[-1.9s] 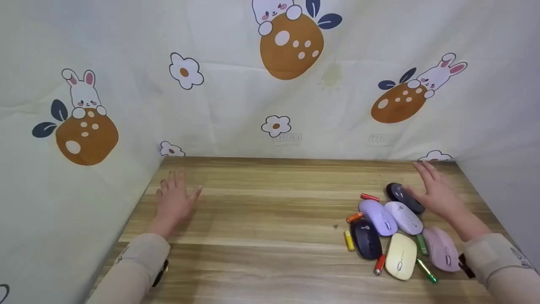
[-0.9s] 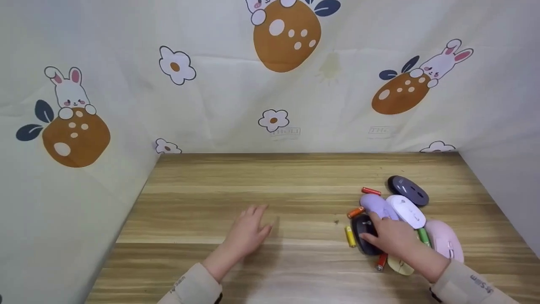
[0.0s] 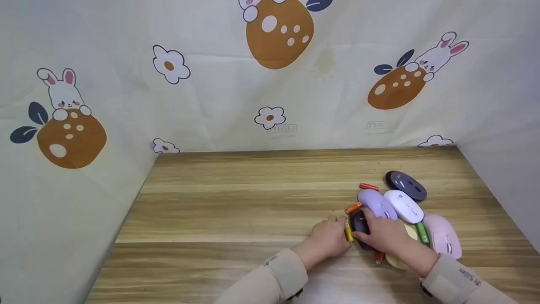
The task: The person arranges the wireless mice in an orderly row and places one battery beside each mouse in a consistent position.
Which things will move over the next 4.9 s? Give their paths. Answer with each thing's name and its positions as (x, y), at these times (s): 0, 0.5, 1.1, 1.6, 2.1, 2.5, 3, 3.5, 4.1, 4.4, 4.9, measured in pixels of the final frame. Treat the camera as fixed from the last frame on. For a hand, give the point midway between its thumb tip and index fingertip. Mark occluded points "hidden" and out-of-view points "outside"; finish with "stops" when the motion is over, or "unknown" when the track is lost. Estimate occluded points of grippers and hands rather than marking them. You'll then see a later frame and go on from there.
black wireless mouse: (363, 229) (365, 229) (369, 229) (369, 229) (368, 233) (352, 224) (290, 220) (244, 211) (219, 201) (214, 198) (211, 194)
left hand: (343, 234) (351, 227) (370, 235) (373, 234) (373, 239) (356, 229) (294, 225) (248, 215) (221, 206) (214, 203) (209, 198)
right hand: (354, 225) (357, 223) (381, 214) (375, 206) stops

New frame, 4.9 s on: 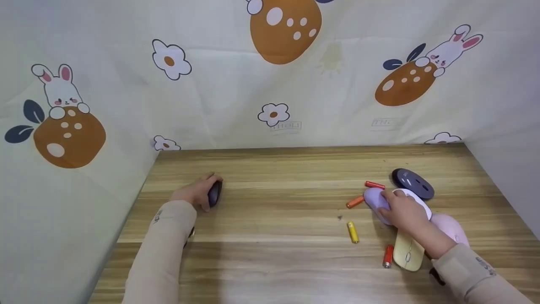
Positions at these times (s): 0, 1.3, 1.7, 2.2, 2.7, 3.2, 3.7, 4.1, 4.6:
purple wireless mouse: (379, 204) (378, 204) (377, 204) (376, 204) (377, 207) (377, 208) (372, 200) (335, 191) (301, 185)
left hand: (212, 197) (210, 186) stops
right hand: (378, 204) (377, 205) (374, 206) (373, 204) (374, 207) (372, 204) (365, 191) (330, 183) (296, 181)

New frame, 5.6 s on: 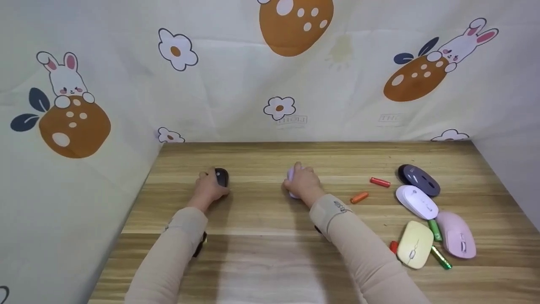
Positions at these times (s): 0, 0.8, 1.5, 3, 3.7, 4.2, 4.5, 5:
white wireless mouse: (417, 202) (415, 201) (414, 201) (402, 189) (353, 176) (365, 180) (368, 183) (369, 183)
orange battery: (359, 198) (359, 198) (359, 198) (359, 198) (359, 198) (362, 203) (363, 205) (366, 209)
right hand: (289, 176) (355, 158) (406, 196) (394, 187) (347, 173) (359, 179) (362, 182) (364, 181)

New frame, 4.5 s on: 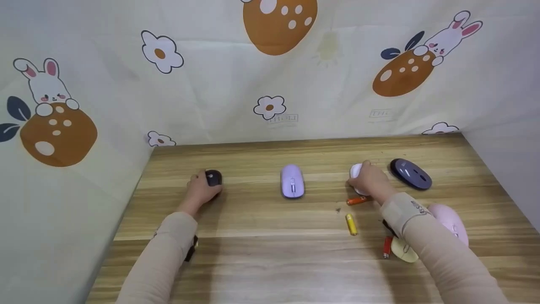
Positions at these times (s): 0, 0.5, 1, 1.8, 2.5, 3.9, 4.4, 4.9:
pale yellow wireless mouse: (404, 247) (404, 247) (404, 247) (404, 247) hidden (400, 242) (388, 245) (386, 248)
red battery with silver end: (387, 247) (387, 247) (387, 247) (387, 247) (387, 247) (381, 248) (371, 251) (369, 251)

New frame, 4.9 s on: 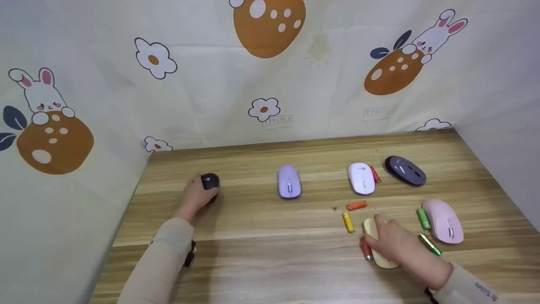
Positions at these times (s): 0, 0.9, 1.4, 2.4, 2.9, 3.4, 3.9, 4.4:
pink wireless mouse: (443, 221) (443, 221) (443, 221) (442, 221) (442, 221) (421, 210) (325, 244) (303, 248)

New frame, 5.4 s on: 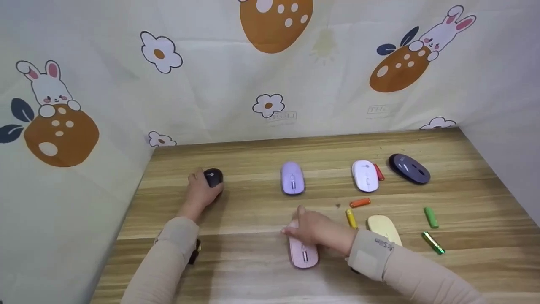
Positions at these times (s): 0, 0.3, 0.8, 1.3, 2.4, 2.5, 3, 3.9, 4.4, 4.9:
dark gray wireless mouse: (409, 169) (409, 169) (409, 169) (409, 168) (408, 169) (408, 168) (408, 169) (408, 170) (402, 167) (363, 182)
left hand: (207, 179) (232, 192) (305, 247) (310, 256) (309, 256) (309, 256) (308, 255) (309, 257) (307, 255) (305, 252)
right hand: (288, 225) (332, 204) (416, 171) (399, 161) (394, 164) (394, 164) (393, 165) (393, 165) (389, 161) (349, 174)

